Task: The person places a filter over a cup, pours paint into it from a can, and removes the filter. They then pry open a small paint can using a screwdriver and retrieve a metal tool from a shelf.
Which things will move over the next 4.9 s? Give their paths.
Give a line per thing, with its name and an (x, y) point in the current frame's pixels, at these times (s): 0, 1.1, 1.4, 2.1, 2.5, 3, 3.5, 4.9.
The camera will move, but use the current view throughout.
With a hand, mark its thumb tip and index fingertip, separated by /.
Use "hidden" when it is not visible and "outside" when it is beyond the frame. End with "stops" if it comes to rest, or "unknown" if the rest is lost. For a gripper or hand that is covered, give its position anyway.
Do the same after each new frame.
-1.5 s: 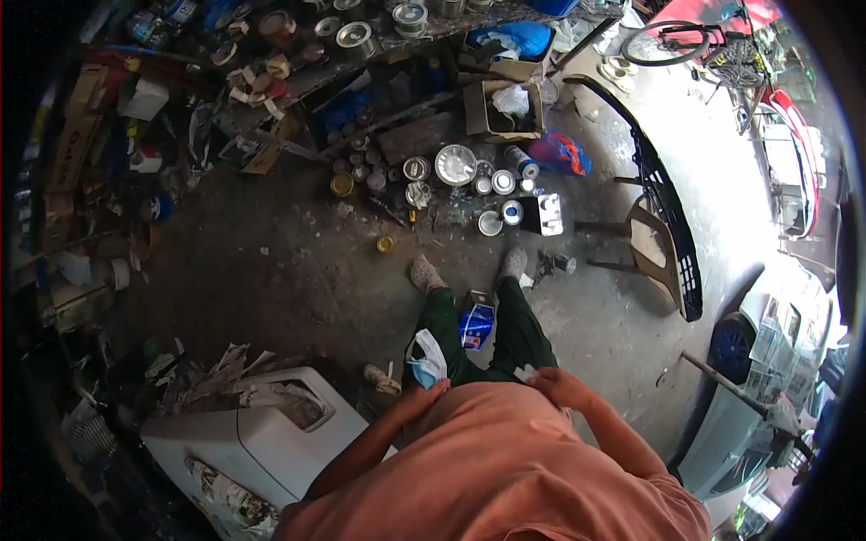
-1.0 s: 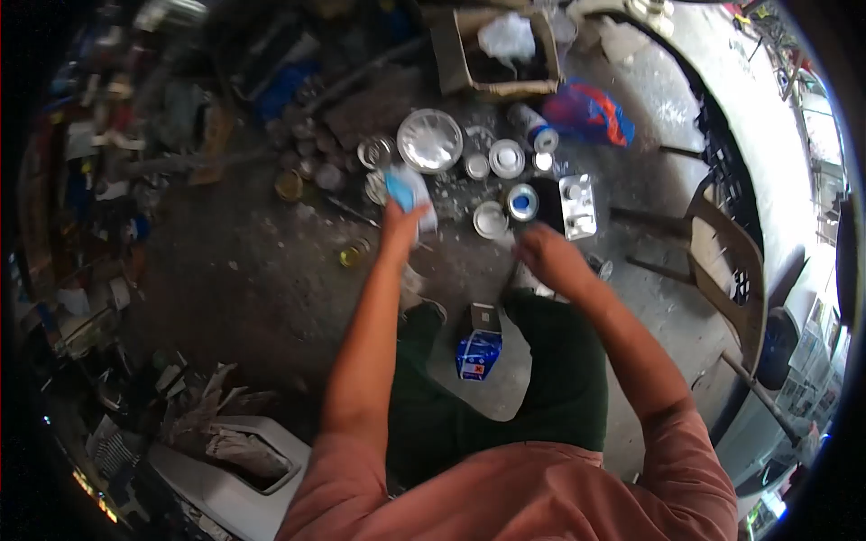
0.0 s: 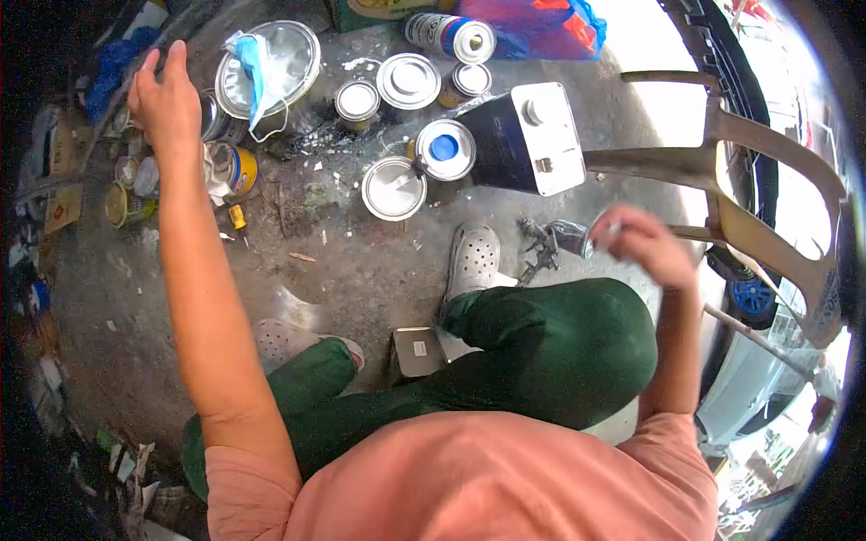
thin white filter cloth: (609, 234) hidden hidden hidden hidden hidden hidden (206, 211)
metal spray gun with cup: (555, 241) (572, 255) (683, 270) (250, 284) (272, 288) (268, 295) stops
round metal cup lid: hidden (607, 255) (733, 259) (243, 256) (260, 274) (261, 282) (236, 242) (279, 62)
left hand: (181, 43)/(156, 52) (126, 368)/(102, 326) (126, 420)/(91, 353) (229, 318)/(219, 249) (250, 307)/(263, 268) (254, 314)/(258, 271) (220, 270)/(228, 248) (176, 266)/(197, 253)
right hand: (610, 242)/(595, 238) (569, 289)/(563, 288) (677, 349)/(674, 330) (274, 317)/(284, 299) (284, 314)/(294, 305) (285, 325)/(293, 310) (271, 259)/(276, 240) (190, 190)/(190, 166)

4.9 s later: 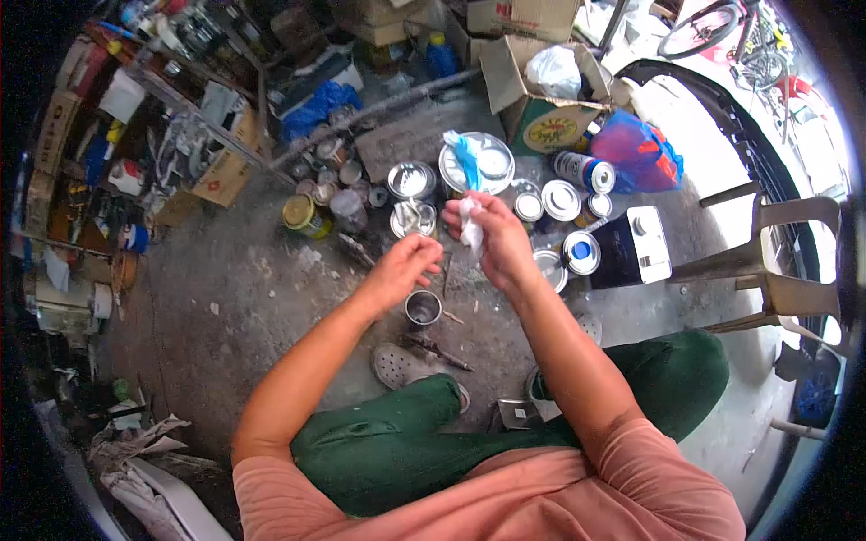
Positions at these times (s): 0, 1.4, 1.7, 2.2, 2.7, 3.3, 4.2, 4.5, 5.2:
thin white filter cloth: (471, 223) (437, 250) (444, 250) (422, 263) (422, 306) (428, 301) (423, 304) (423, 304) (438, 319)
metal spray gun with cup: (424, 325) (424, 325) (424, 325) (424, 325) (424, 325) (428, 323) (427, 329) (427, 330) (440, 336)
left hand: (435, 246)/(439, 250) (419, 245)/(397, 233) (414, 255)/(396, 246) (413, 281)/(410, 244) (422, 323)/(407, 291) (436, 324)/(428, 277) (429, 325)/(424, 284) (428, 324)/(423, 286) (446, 340)/(433, 296)
right hand: (473, 205)/(465, 195) (465, 228)/(459, 232) (487, 210)/(481, 216) (446, 269)/(456, 254) (445, 304)/(440, 296) (446, 310)/(439, 293) (423, 325)/(426, 314) (423, 324)/(424, 313) (457, 322)/(458, 299)

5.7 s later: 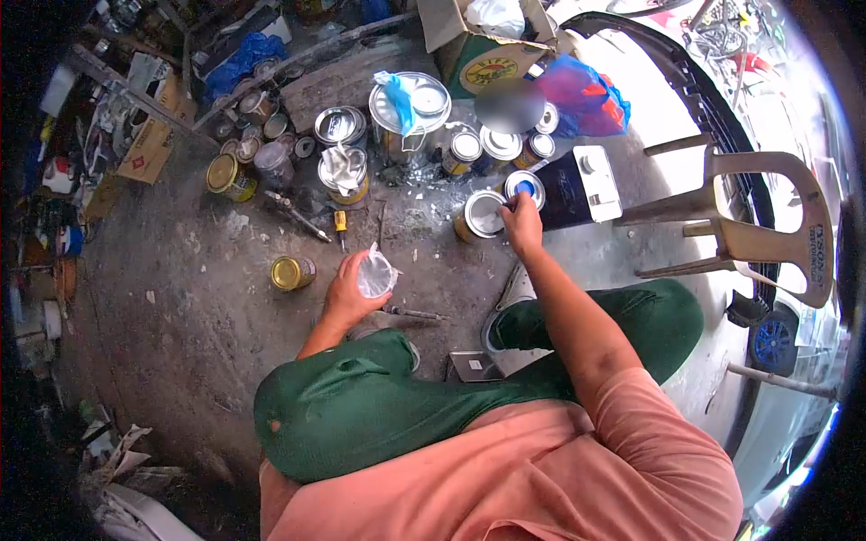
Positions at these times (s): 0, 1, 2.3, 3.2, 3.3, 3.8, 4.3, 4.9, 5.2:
thin white filter cloth: (375, 275) (375, 271) (542, 166) (561, 162) stops
metal spray gun with cup: (380, 292) (380, 290) (555, 203) (571, 203) stops
open yellow and blue paint can: (483, 215) (484, 217) (555, 81) (569, 76) (568, 76) (573, 76) (571, 74) stops
flat metal stirring stick: (507, 204) (536, 166) hidden hidden hidden hidden hidden hidden hidden
left hand: (388, 294)/(366, 251) (385, 292)/(369, 246) (565, 195)/(521, 130) (587, 188)/(534, 137) (587, 189)/(536, 133) (588, 192)/(536, 119) (588, 186)/(538, 117) stops
right hand: (501, 210)/(513, 204) (498, 218)/(502, 225) (600, 86)/(610, 64) (619, 91)/(624, 62) (616, 86)/(622, 58) (633, 102)/(634, 72) (631, 105)/(635, 71) (631, 103)/(639, 68) (630, 107)/(627, 50)

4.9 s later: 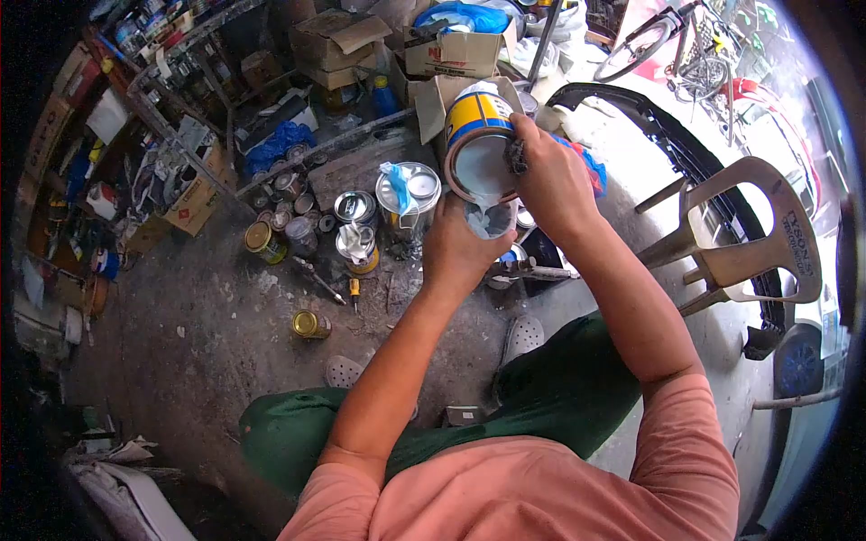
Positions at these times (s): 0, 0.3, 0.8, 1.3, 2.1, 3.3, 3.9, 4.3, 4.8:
right hand: (524, 162)/(522, 134) (527, 165)/(516, 123) (526, 162)/(516, 123) (526, 163)/(516, 122) (526, 161)/(520, 124) (524, 163)/(522, 124) (524, 162)/(520, 120) stops

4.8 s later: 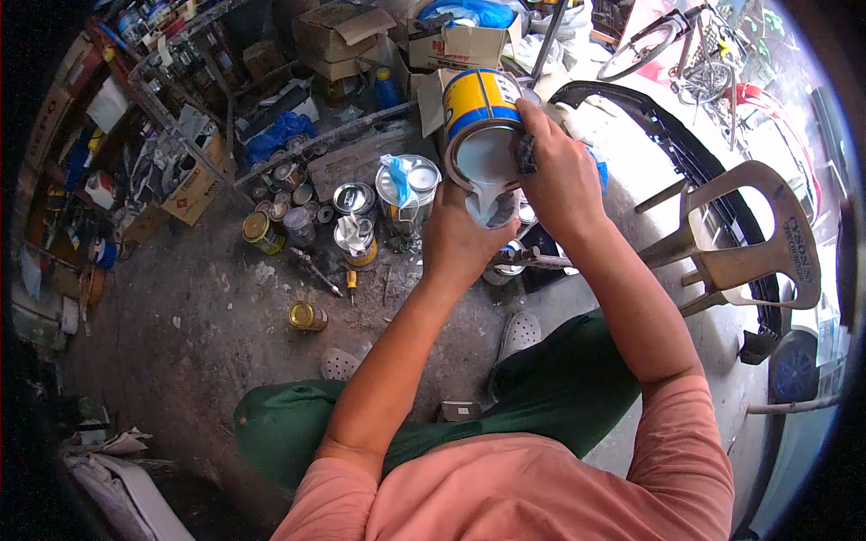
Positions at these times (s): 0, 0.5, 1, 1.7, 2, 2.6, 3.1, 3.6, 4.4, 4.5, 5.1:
thin white filter cloth: (491, 208) (491, 211) (488, 221) (456, 245) (389, 259) (363, 286) (350, 281) (348, 260) (346, 256) stops
metal spray gun with cup: (498, 233) (498, 235) (493, 248) (452, 275) (391, 289) (376, 305) (364, 299) (364, 277) (358, 269) stops
open yellow and blue paint can: (484, 134) (487, 141) (489, 158) (496, 187) (486, 222) (468, 279) stops
left hand: (512, 220)/(471, 168) (514, 222)/(473, 176) (506, 238)/(467, 196) (457, 277)/(448, 215) (395, 291)/(389, 233) (385, 308)/(359, 272) (371, 297)/(346, 267) (371, 272)/(343, 250) (362, 274)/(337, 246) (361, 277)/(337, 246) (335, 258)/(335, 254)
right hand: (524, 164)/(525, 109) (523, 151)/(522, 115) (519, 156)/(525, 138) (523, 176)/(525, 193) (508, 217)/(513, 226) (480, 280)/(484, 282) (455, 312)/(471, 332) (402, 286)/(405, 282) (358, 272)/(370, 258) (358, 274)/(370, 262) (366, 268)/(365, 261)

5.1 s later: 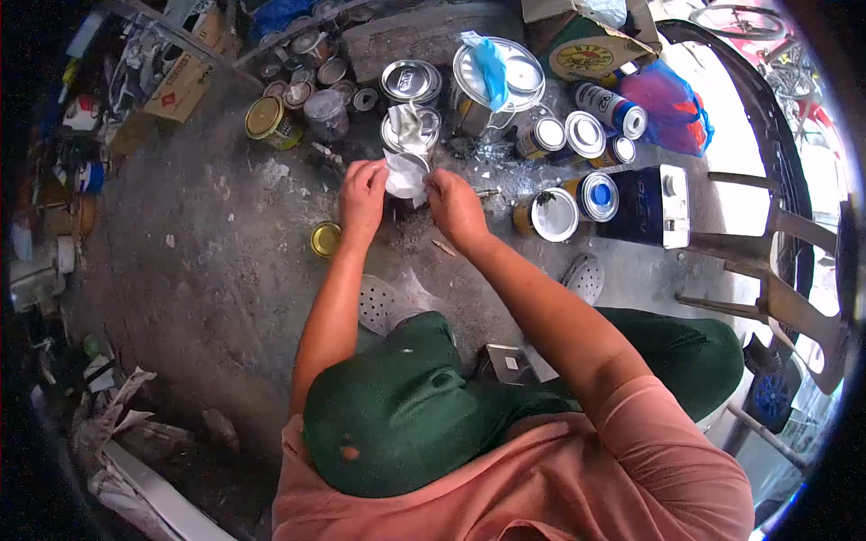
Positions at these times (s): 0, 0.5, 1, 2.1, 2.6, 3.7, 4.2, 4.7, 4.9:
thin white filter cloth: (405, 174) (397, 177) (395, 178) (547, 201) (588, 215) (581, 220) (572, 217) stops
left hand: (385, 171)/(384, 163) (383, 163)/(379, 158) (383, 165)/(380, 160) (527, 177)/(530, 165) (574, 191)/(576, 189) (566, 180)/(575, 152) (566, 201)/(562, 178) (567, 183)/(561, 178) (566, 181)/(559, 176)
right hand: (431, 189)/(430, 178) (417, 169)/(418, 160) (410, 163)/(412, 156) (544, 210)/(545, 197) (577, 227)/(574, 230) (593, 223)/(587, 228) (560, 228)/(565, 239) stops

